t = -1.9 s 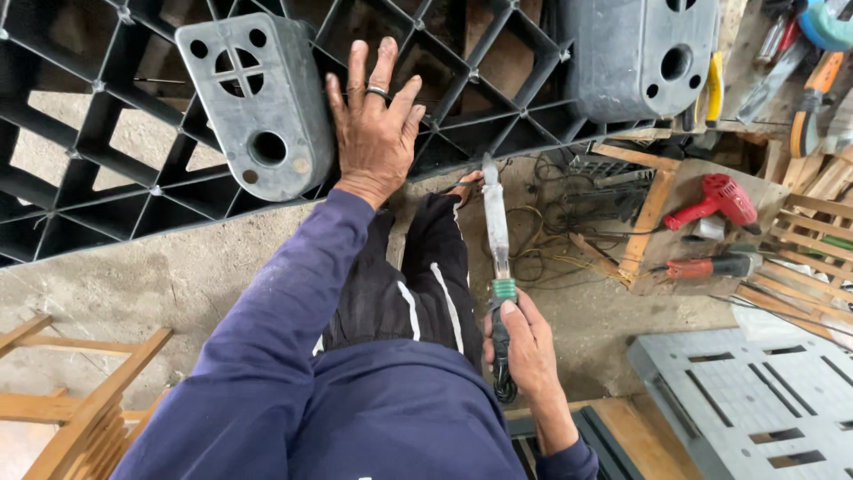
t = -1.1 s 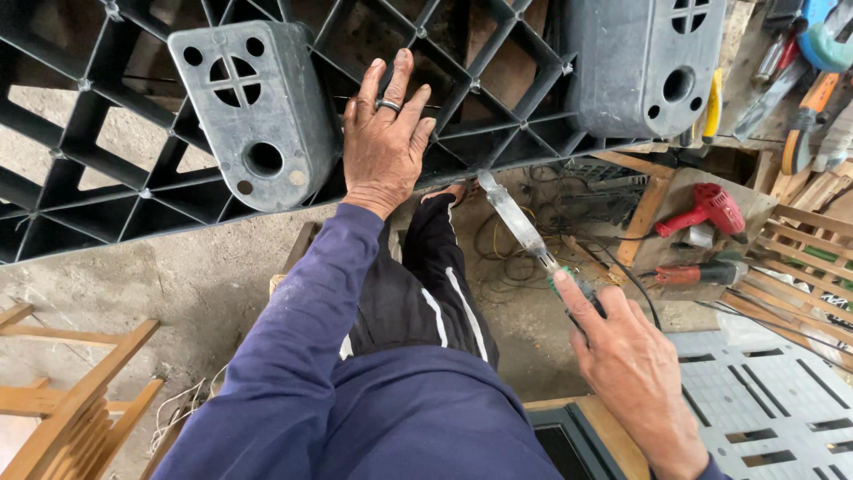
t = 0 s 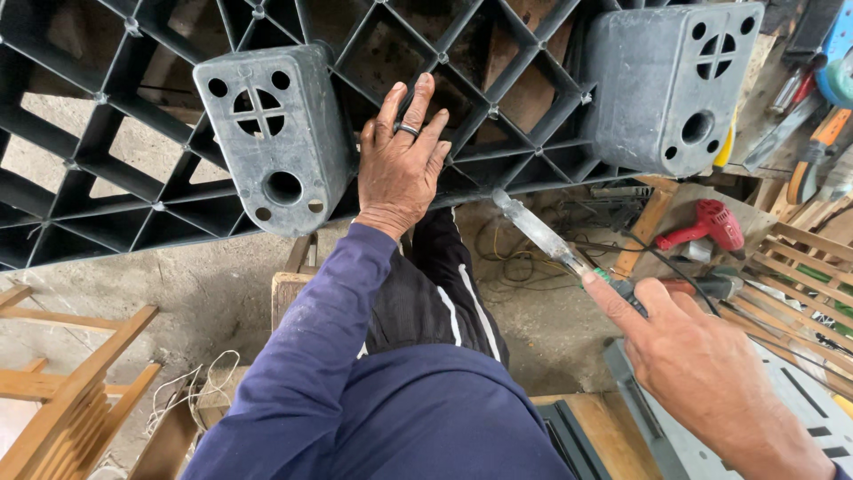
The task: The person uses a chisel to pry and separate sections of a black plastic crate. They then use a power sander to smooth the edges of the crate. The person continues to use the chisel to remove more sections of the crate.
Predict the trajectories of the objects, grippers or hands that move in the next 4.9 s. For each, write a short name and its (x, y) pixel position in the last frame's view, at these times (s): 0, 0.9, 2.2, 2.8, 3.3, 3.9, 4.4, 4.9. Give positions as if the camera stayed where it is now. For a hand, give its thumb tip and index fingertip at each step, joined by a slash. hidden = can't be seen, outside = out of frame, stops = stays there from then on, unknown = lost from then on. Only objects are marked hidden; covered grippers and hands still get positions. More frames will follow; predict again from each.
green-handled chisel-like blade tool: (574, 263) (497, 297) (535, 291) (531, 272) (538, 259) stops
left hand: (448, 145)/(442, 116) (409, 179)/(426, 140) (392, 222)/(412, 196) (539, 286)/(546, 279) (559, 275)/(572, 283) stops
right hand: (627, 342)/(592, 271) (527, 371)/(510, 305) (559, 347)/(557, 294) (558, 322)/(550, 270) (570, 317)/(557, 269) (573, 319)/(559, 269) stops

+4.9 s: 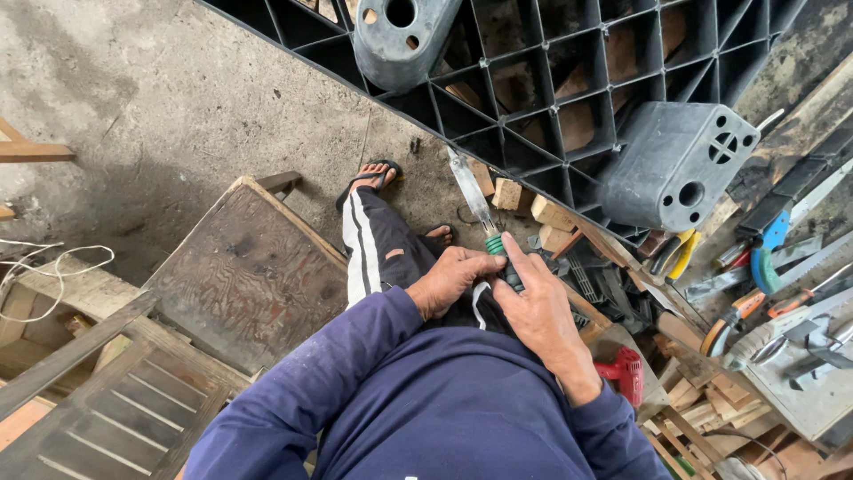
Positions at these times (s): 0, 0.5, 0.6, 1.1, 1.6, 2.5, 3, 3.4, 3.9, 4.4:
green-handled chisel-like blade tool: (490, 231) (499, 236) (500, 237) (502, 233) (500, 230) (507, 231) (491, 218) (491, 220) (497, 217) (530, 246)
left hand: (497, 263)/(502, 275) (507, 267)/(511, 283) (508, 268)/(513, 283) (509, 262)/(513, 276) (505, 258)/(510, 270) (510, 258)/(514, 272) (495, 247)/(499, 258) (495, 248)/(500, 261) (500, 248)/(505, 259) (522, 283)/(518, 291)
right hand: (499, 287)/(507, 237) (507, 290)/(517, 242) (507, 291)/(517, 243) (507, 284)/(518, 239) (505, 281)/(516, 235) (510, 282)/(522, 236) (494, 271)/(508, 223) (495, 271)/(509, 226) (500, 269)/(515, 225) (522, 299)/(547, 262)

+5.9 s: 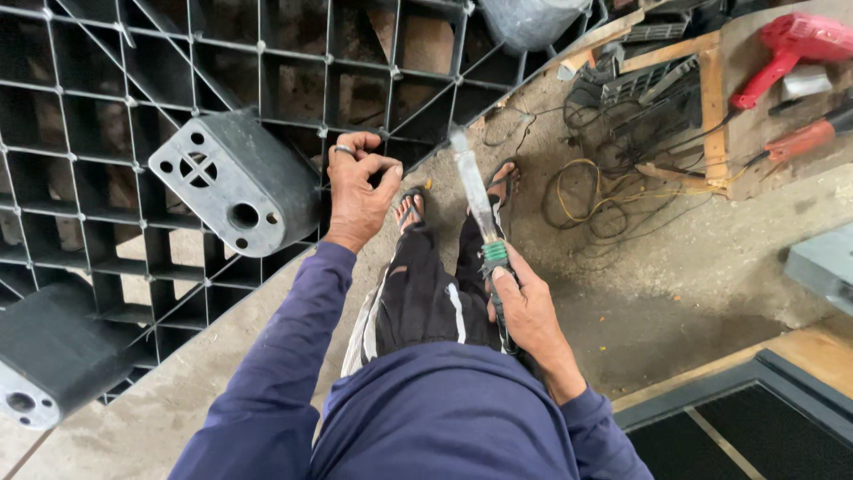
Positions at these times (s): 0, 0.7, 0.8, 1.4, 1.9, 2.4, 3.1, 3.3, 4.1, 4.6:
green-handled chisel-like blade tool: (490, 236) (491, 245) (484, 244) (492, 205) (500, 181) (489, 217) (474, 236) (472, 246) (425, 230) (390, 208)
left hand: (400, 175)/(396, 170) (379, 162)/(380, 144) (378, 163)/(379, 143) (385, 157)/(384, 141) (385, 156)/(383, 135) (381, 154)/(382, 133) (376, 155)/(380, 137) (375, 155)/(381, 137) (439, 61)/(441, 35) (484, 33)/(464, 12)
right hand: (497, 278)/(491, 248) (497, 291)/(508, 243) (498, 298)/(500, 245) (534, 263)/(499, 206) (538, 255)/(505, 182) (515, 285)/(503, 219) (486, 272)/(476, 252) (477, 280)/(469, 263) (427, 248)/(413, 248) (389, 224)/(373, 222)

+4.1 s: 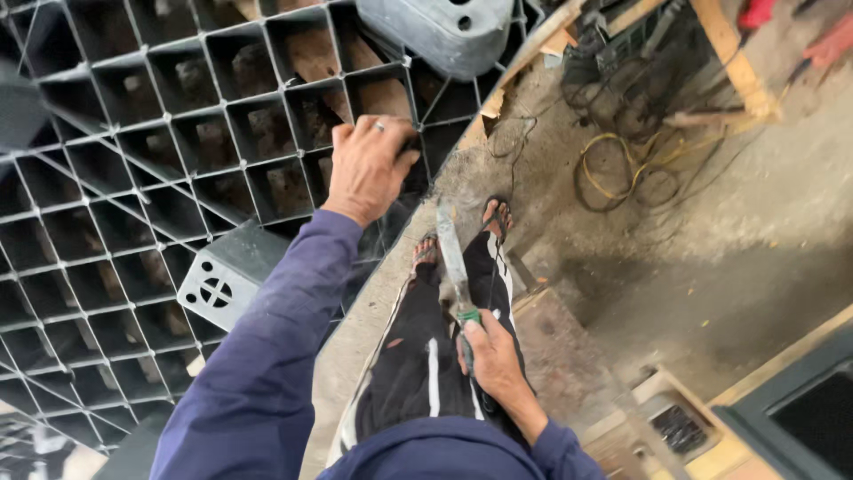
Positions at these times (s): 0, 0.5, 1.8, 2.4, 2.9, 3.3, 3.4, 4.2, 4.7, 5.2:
green-handled chisel-like blade tool: (464, 299) (425, 286) (428, 269) (428, 268) (427, 270) (423, 269) (426, 272) (431, 268) stops
left hand: (415, 149)/(408, 126) (448, 107)/(423, 94) stops
right hand: (470, 318)/(458, 318) (427, 304)/(414, 303) (437, 286)/(409, 284) (436, 288)/(409, 287) (434, 288)/(409, 286) (432, 286)/(408, 290) (434, 288)/(407, 288) (441, 288)/(413, 286) stops

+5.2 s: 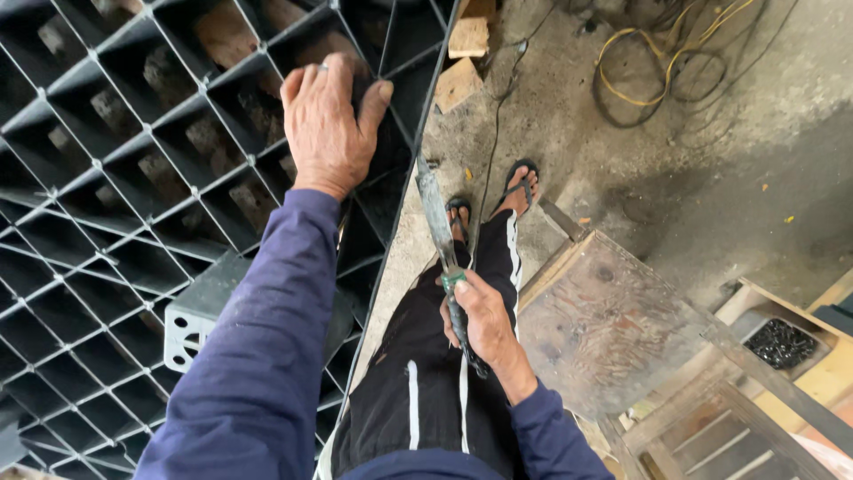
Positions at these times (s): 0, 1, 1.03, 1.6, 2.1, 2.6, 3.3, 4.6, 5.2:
green-handled chisel-like blade tool: (449, 263) (445, 264) (445, 264) (446, 263) (449, 267) (445, 268) (448, 269) (455, 336) (428, 335)
left hand: (389, 85)/(357, 80) (391, 81)/(361, 79) (391, 81)/(361, 79) (392, 80)/(361, 82) (390, 80)/(360, 81) (391, 79)/(360, 81) (391, 81)/(361, 81) (360, 204)/(355, 175) (373, 216)/(364, 175)
right hand: (462, 283)/(439, 287) (459, 281)/(433, 287) (459, 281)/(433, 287) (460, 279)/(433, 287) (464, 282)/(435, 290) (458, 285)/(432, 288) (462, 286)/(434, 290) (475, 359)/(445, 369) (448, 354)/(415, 370)

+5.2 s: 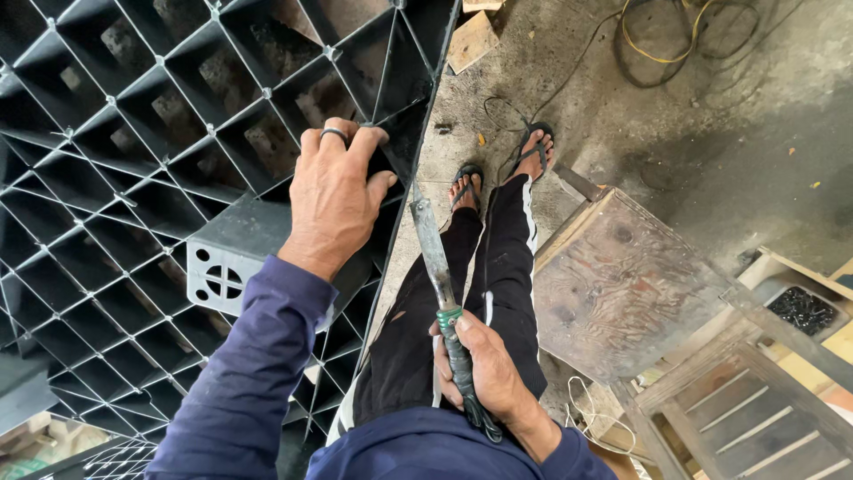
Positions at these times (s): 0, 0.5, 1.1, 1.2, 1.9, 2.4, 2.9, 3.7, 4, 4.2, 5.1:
green-handled chisel-like blade tool: (446, 300) (441, 295) (441, 284) (442, 285) (441, 292) (443, 281) (441, 281) (451, 283) (442, 277) (440, 279) (441, 303)
left hand: (391, 181)/(381, 136) (398, 173)/(396, 139) (400, 177)/(398, 151) (399, 178)/(397, 151) (396, 176)/(396, 149) (397, 178)/(394, 150) (398, 176)/(394, 150) (392, 175)/(393, 150) (392, 175)/(392, 151) (394, 174)/(392, 150) (370, 155)/(374, 127)
right hand: (467, 319)/(433, 334) (461, 310)/(429, 331) (462, 300)/(428, 320) (463, 299)/(427, 321) (462, 306)/(427, 327) (464, 295)/(427, 318) (463, 295)/(427, 314) (470, 299)/(436, 319) (464, 292)/(428, 312) (463, 293)/(428, 314) (465, 320)/(430, 340)

